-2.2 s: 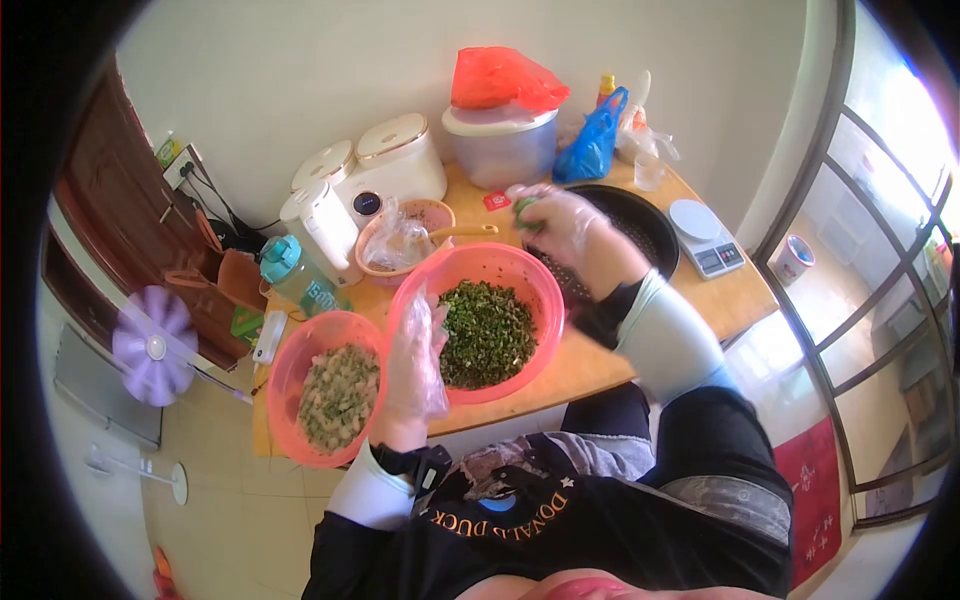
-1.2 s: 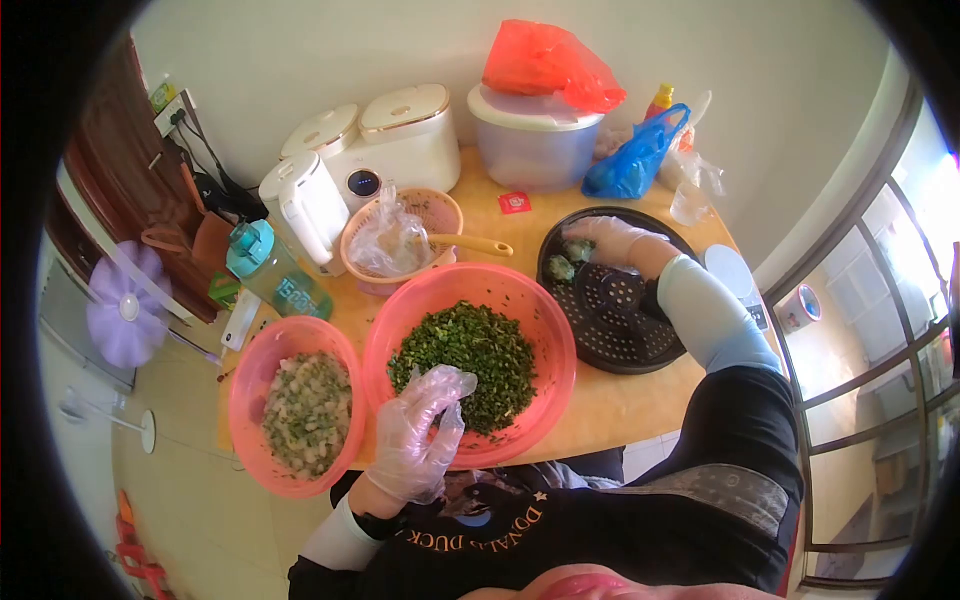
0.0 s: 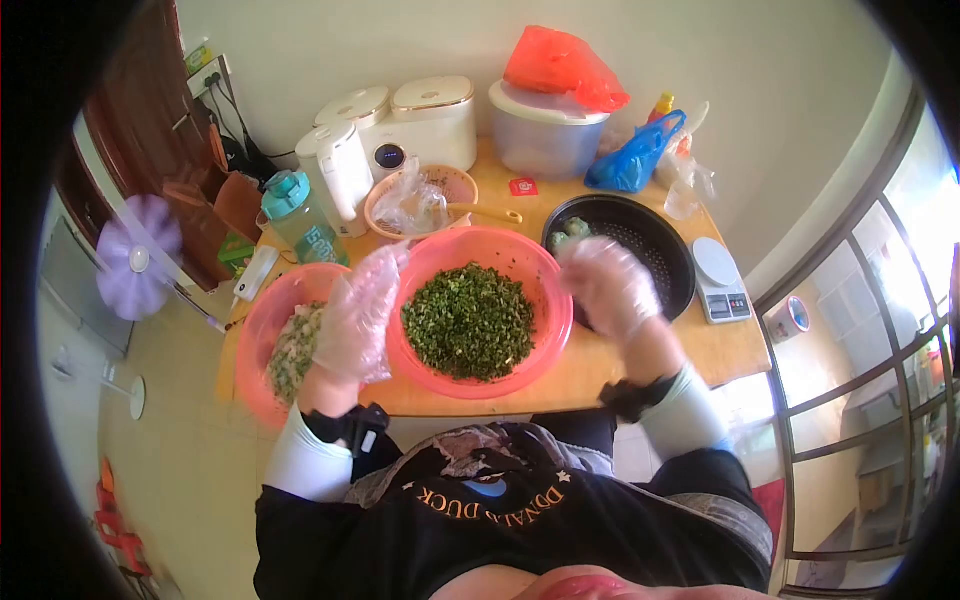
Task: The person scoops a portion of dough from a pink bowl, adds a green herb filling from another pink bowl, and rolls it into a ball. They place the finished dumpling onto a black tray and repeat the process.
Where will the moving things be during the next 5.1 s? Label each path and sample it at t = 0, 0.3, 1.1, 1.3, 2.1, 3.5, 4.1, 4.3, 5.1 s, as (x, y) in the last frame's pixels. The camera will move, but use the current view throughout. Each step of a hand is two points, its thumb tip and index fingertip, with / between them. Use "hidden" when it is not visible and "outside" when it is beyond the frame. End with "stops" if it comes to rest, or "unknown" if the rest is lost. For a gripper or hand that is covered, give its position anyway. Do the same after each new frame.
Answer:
portion of pale green dough: hidden hidden hidden hidden (305, 359) (258, 342) (275, 352) (270, 361) (270, 375)
left hand: (392, 289)/(402, 261) (307, 304)/(312, 284) (311, 402)/(341, 358) (320, 386)/(337, 368) (309, 378)/(324, 353) (273, 330)/(270, 324) (262, 331)/(272, 317) (257, 342)/(270, 322) (253, 354)/(255, 346)
right hand: (577, 252)/(568, 256) (483, 353)/(487, 354) (556, 357)/(556, 353) (573, 368)/(573, 364) (601, 382)/(601, 386) (618, 382)/(621, 382) (267, 362)/(278, 330) (269, 378)/(261, 341) (262, 375)/(269, 369)

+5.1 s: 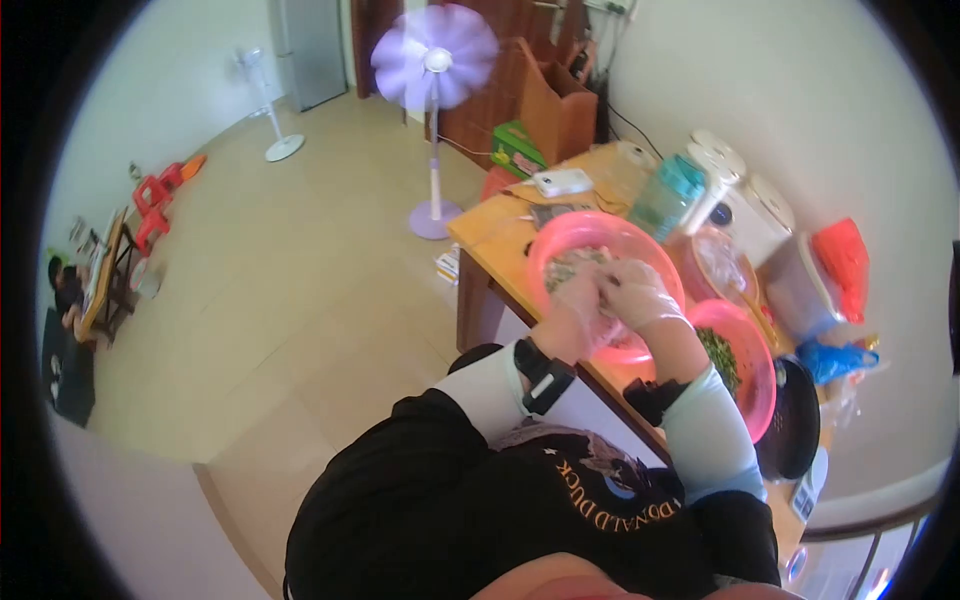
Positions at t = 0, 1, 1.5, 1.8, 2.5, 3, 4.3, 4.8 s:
left hand: (606, 259)/(622, 259) (617, 266)/(633, 263) (616, 262)/(635, 262) (615, 263)/(632, 262) (595, 254)/(612, 251) (580, 249)/(614, 255) (562, 250)/(609, 247) (560, 250)/(615, 247)
right hand: (598, 280)/(598, 279) (617, 285)/(602, 282) (620, 287)/(608, 285) (626, 282)/(611, 272) (616, 293)/(614, 287) (599, 304)/(599, 298) (609, 289)/(593, 274) (597, 287)/(593, 281)

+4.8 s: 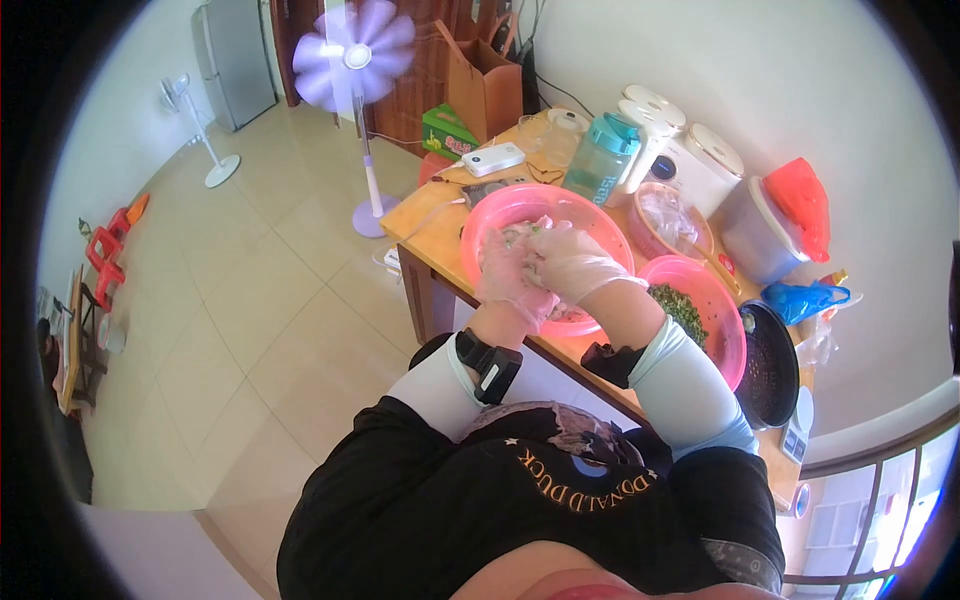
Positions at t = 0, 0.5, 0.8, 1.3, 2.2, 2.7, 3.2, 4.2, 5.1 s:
portion of pale green dough: (533, 261) (524, 267) (526, 263) (530, 255) (534, 260) (533, 253) (525, 252) (520, 242) (515, 247)
left hand: (490, 230)/(548, 218) (513, 230)/(551, 226) (524, 227)/(550, 220) (520, 225)/(531, 220) (523, 224)/(543, 218) (511, 227)/(537, 215) (492, 230)/(533, 212) (486, 228)/(528, 206) (489, 218)/(535, 201)
right hand: (533, 263)/(529, 256) (536, 271)/(544, 268) (541, 267)/(546, 266) (544, 249)/(541, 244) (543, 241)/(536, 240) (537, 223)/(532, 223) (531, 238)/(531, 239) (522, 259)/(521, 261) (508, 308)/(520, 227)

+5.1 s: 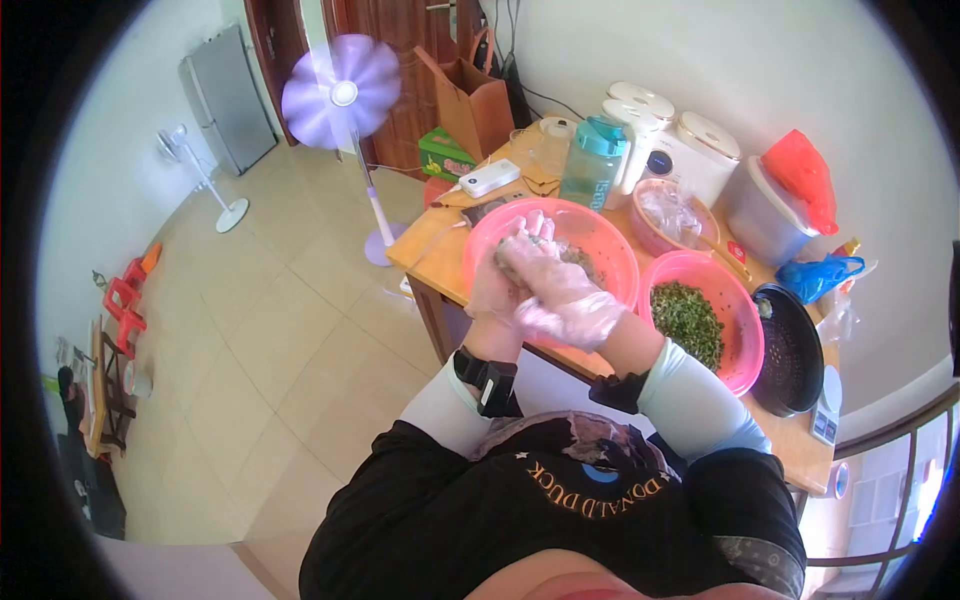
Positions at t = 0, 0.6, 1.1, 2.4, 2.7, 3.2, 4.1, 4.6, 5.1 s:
portion of pale green dough: (511, 264) (526, 258) (526, 259) (551, 276) (556, 278) (576, 273) (661, 305) (679, 331) (686, 325)
pinch of chopped green herb filling: hidden hidden hidden hidden hidden hidden hidden (694, 357) (716, 315)
left hand: (484, 239)/(527, 216) (486, 244)/(531, 218) (496, 242)/(541, 218) (530, 253)/(570, 234) (537, 249)/(576, 234) (537, 253)/(578, 241) (627, 273)/(670, 271) (652, 298)/(688, 301) (678, 295)/(701, 295)
right hand: (509, 325)/(512, 244) (537, 325)/(543, 227) (518, 342)/(528, 242) (555, 327)/(566, 246) (552, 321)/(570, 239) (674, 297)/(675, 282) (691, 368)/(679, 333) (696, 370)/(684, 359) (709, 325)/(702, 313)

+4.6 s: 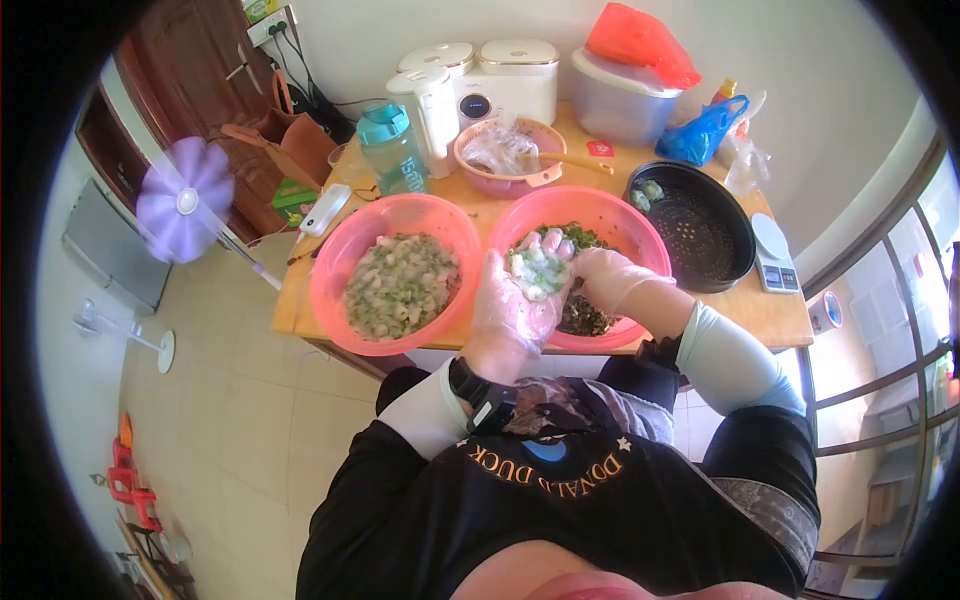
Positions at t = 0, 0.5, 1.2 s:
pinch of chopped green herb filling: (579, 283) (562, 237) (540, 254)
left hand: (490, 253)/(533, 235) (517, 235)/(543, 223) (514, 232)/(535, 224)
right hand: (587, 295)/(569, 289) (557, 253)/(547, 243) (581, 236)/(577, 227)

